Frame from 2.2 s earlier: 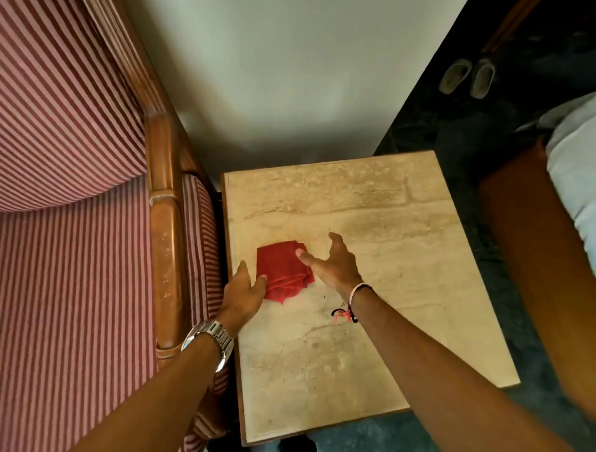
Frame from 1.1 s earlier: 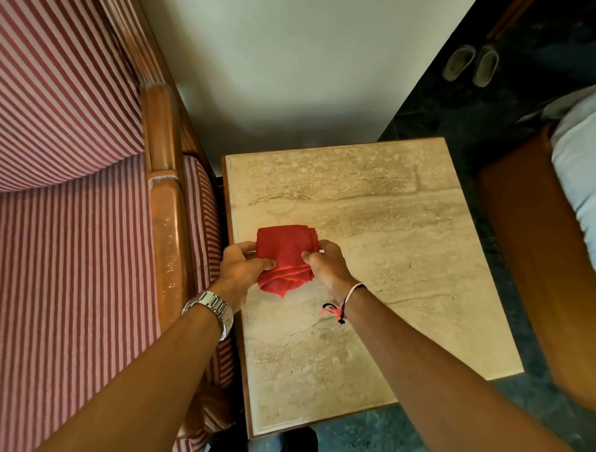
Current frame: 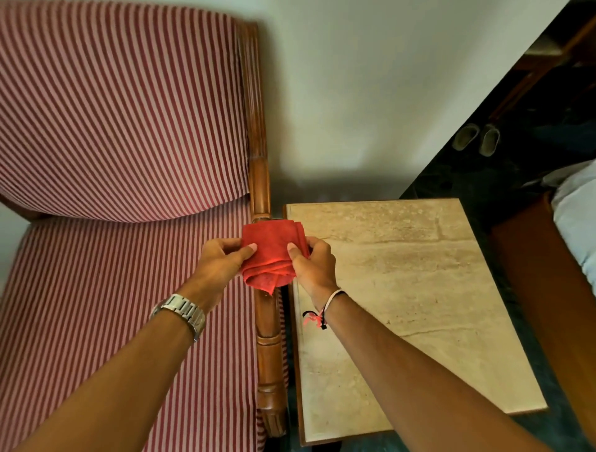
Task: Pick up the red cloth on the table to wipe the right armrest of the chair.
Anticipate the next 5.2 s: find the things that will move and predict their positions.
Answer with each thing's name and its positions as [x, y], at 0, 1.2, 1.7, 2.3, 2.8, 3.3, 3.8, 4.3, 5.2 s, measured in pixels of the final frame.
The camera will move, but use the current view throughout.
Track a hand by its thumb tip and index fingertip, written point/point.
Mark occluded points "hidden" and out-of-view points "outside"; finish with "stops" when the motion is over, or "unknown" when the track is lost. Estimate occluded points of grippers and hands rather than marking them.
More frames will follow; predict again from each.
folded red cloth: [272, 254] [255, 260] [257, 261] [254, 265] [255, 292] [256, 336] [256, 331] [254, 293] [253, 250]
left hand: [253, 248]/[255, 243] [217, 245]/[212, 238] [232, 274]/[217, 252] [233, 291]/[219, 267] [232, 306]/[218, 282] [234, 325]/[219, 302] [237, 322]/[219, 296] [243, 296]/[225, 271] [241, 281]/[225, 257]
right hand: [291, 241]/[296, 237] [238, 226]/[263, 199] [237, 230]/[269, 200] [240, 236]/[269, 205] [240, 260]/[269, 227] [234, 306]/[272, 265] [235, 300]/[273, 256] [234, 263]/[271, 222] [233, 224]/[265, 181]

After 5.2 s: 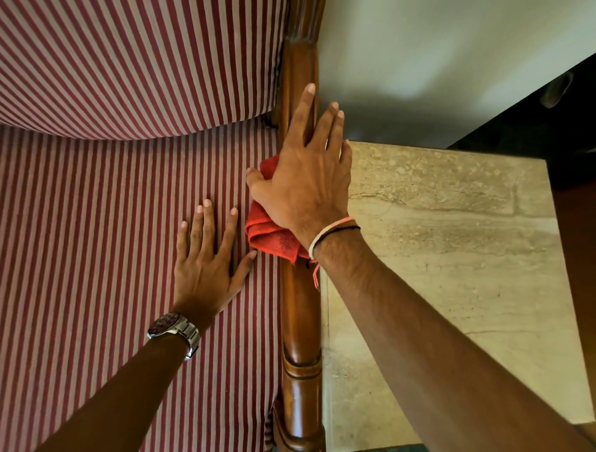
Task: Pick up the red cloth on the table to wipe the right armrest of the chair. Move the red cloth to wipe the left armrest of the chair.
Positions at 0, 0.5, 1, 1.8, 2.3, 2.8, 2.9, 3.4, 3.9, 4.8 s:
folded red cloth: [282, 213] [283, 215] [285, 322] [293, 321] [77, 303] outside outside outside outside outside
left hand: [251, 252]/[227, 211] [250, 259]/[227, 218] [254, 303]/[226, 255] [272, 339]/[268, 301] [37, 310]/[56, 279] outside outside outside outside outside
right hand: [249, 165]/[316, 88] [256, 172]/[293, 100] [251, 277]/[293, 205] [310, 293]/[337, 279] [89, 262]/[130, 246] outside outside outside outside outside/[18, 226]

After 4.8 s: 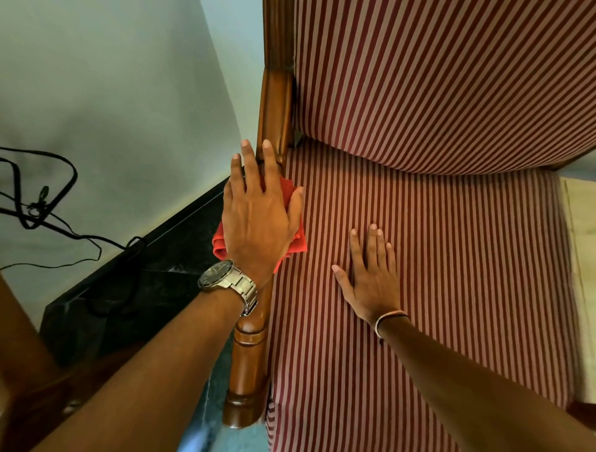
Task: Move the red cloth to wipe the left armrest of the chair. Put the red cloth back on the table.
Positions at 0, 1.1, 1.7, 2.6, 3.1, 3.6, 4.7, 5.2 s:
folded red cloth: [264, 224] [254, 321] [257, 299] [267, 223] [263, 224] [300, 208] hidden hidden
left hand: [299, 185]/[262, 142] [292, 298]/[276, 251] [291, 266]/[281, 220] [305, 193]/[289, 147] [241, 207]/[242, 209] [275, 212]/[272, 195] unknown
right hand: [339, 265]/[359, 233] [339, 264]/[358, 232] [338, 265]/[358, 232] [338, 264]/[358, 231] [305, 202]/[287, 210] [328, 195]/[326, 184] unknown

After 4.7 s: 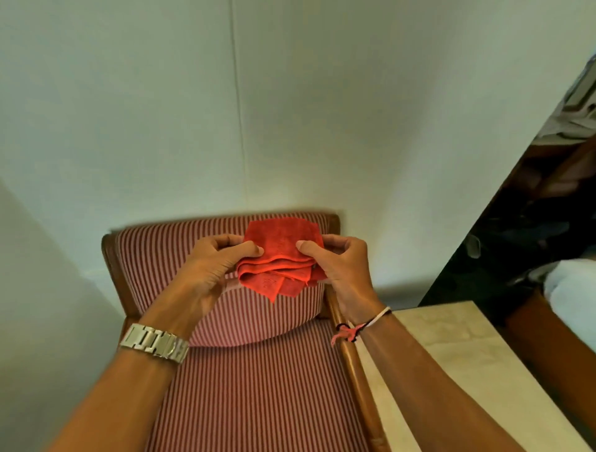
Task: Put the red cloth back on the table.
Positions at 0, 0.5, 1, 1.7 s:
folded red cloth: [280, 256] [415, 262] [443, 310] [415, 363]
left hand: [263, 252]/[256, 245] [400, 260]/[395, 254] [437, 314]/[423, 303] [407, 361]/[394, 353]
right hand: [295, 244]/[303, 242] [433, 247]/[431, 242] [456, 300]/[453, 294] [423, 353]/[425, 350]

